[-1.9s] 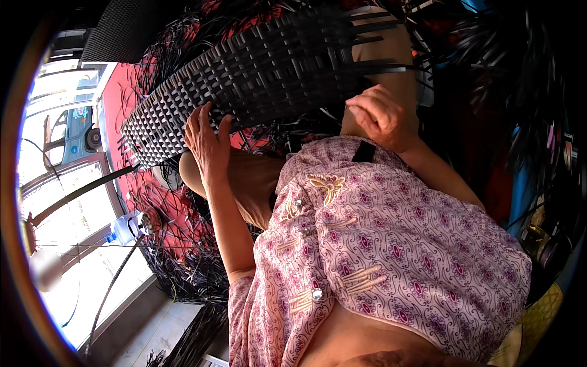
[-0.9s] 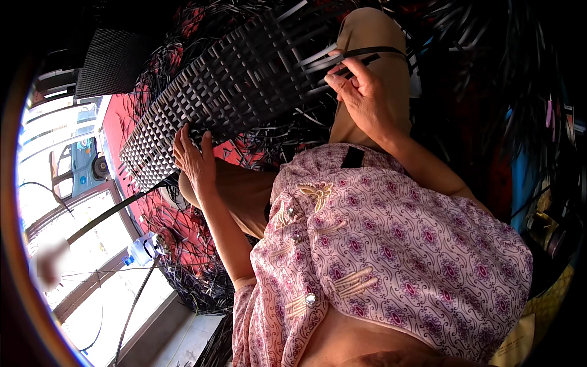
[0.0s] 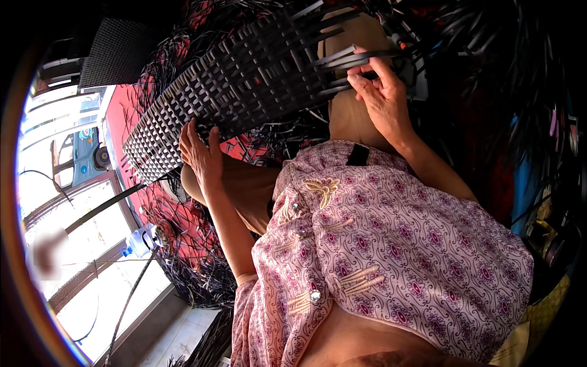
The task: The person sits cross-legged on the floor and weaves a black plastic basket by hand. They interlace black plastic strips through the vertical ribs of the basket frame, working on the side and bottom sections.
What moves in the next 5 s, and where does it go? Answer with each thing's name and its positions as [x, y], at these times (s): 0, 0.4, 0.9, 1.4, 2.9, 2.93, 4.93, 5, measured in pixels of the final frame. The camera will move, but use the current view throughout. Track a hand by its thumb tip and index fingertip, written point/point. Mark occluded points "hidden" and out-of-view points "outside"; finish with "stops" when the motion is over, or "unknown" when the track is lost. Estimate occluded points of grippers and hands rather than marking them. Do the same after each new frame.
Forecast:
black woven basket panel: [229, 87] [231, 86] [225, 82] [213, 93] [208, 97] [208, 98] [196, 99] [197, 100]
right hand: [352, 76]/[353, 52] [364, 77]/[368, 51] [423, 125]/[420, 127] [454, 123]/[454, 124] [454, 121]/[455, 121] [453, 121]/[455, 120] [454, 113]/[455, 111] [454, 114]/[455, 112]

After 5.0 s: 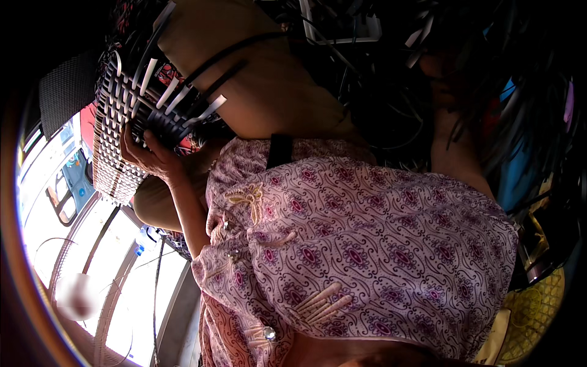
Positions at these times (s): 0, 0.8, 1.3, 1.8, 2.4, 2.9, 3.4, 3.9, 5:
black woven basket panel: [124, 124] [134, 115] [143, 102] [149, 113] stops
black plastic strip: hidden hidden [434, 58] [187, 103] [173, 137] [166, 133] [189, 138] [184, 107] [221, 113]
left hand: [145, 131]/[127, 124] [151, 124]/[132, 120] [158, 118]/[135, 117] [156, 137]/[157, 95] [165, 125]/[203, 129] [202, 143]/[221, 117] [144, 140]/[149, 127] [161, 134]/[153, 116] [207, 129]/[205, 116]
right hand: [423, 37]/[425, 34] [417, 46]/[418, 42] [412, 54]/[403, 46] [225, 119]/[192, 124] [214, 117]/[202, 87] [138, 135]/[135, 127] [182, 138]/[181, 135] [210, 95]/[192, 83] [230, 116]/[232, 110]

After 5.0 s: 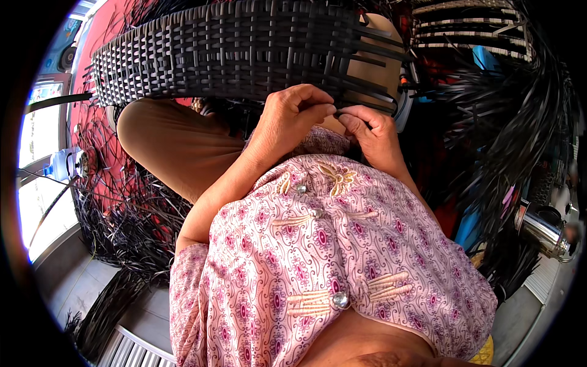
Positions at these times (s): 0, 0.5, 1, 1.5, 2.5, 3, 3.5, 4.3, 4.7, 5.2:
black plastic strip: [341, 111] [352, 88] [359, 73] [358, 70] [353, 69] [349, 72] [355, 76] stops
left hand: [327, 109]/[330, 102] [331, 75]/[331, 77] [345, 68]/[331, 65] [346, 70]/[331, 64] [336, 66]/[326, 65] [335, 69]/[330, 61] [314, 67]/[312, 63] [320, 89]/[324, 65] [306, 77]/[302, 63] [309, 65]/[296, 62]
right hand: [343, 118]/[340, 116] [362, 94]/[365, 92] [364, 76]/[365, 75] [363, 72]/[362, 72] [358, 72]/[359, 72] [351, 73]/[350, 73] [365, 76]/[364, 77] [365, 76]/[366, 76] stops

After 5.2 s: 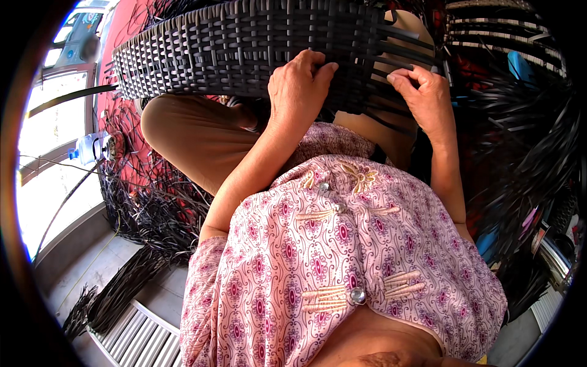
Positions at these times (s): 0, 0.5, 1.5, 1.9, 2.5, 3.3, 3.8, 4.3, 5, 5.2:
black woven basket panel: [257, 49] [260, 49] [257, 50] [257, 50] [252, 51] [244, 52] stops
left hand: [332, 66]/[319, 61] [333, 65]/[325, 66] [330, 67]/[321, 61] [327, 63]/[324, 63] [299, 61]/[291, 57] [293, 69]/[288, 59] [298, 62]/[290, 57] [298, 63]/[290, 58] [296, 60]/[289, 56] [286, 60]/[285, 58]
right hand: [392, 76]/[395, 76] [393, 78]/[396, 79] [387, 70]/[390, 66] [382, 68]/[387, 65] [400, 79]/[403, 89] [395, 75]/[398, 77] [397, 77]/[398, 78] [397, 76]/[398, 77] [390, 72]/[392, 71] [385, 71]/[387, 70]

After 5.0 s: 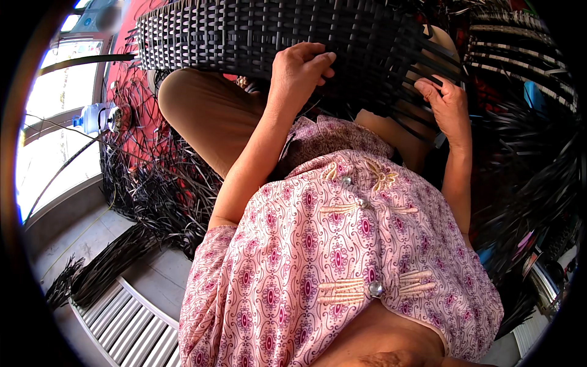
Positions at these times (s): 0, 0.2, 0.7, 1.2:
left hand: [332, 55]/[324, 50] [323, 53]/[321, 52] [304, 47]/[301, 51] [313, 65]/[306, 48]
right hand: [418, 82]/[419, 81] [414, 80]/[415, 80] [424, 93]/[423, 92] [424, 91]/[424, 89]

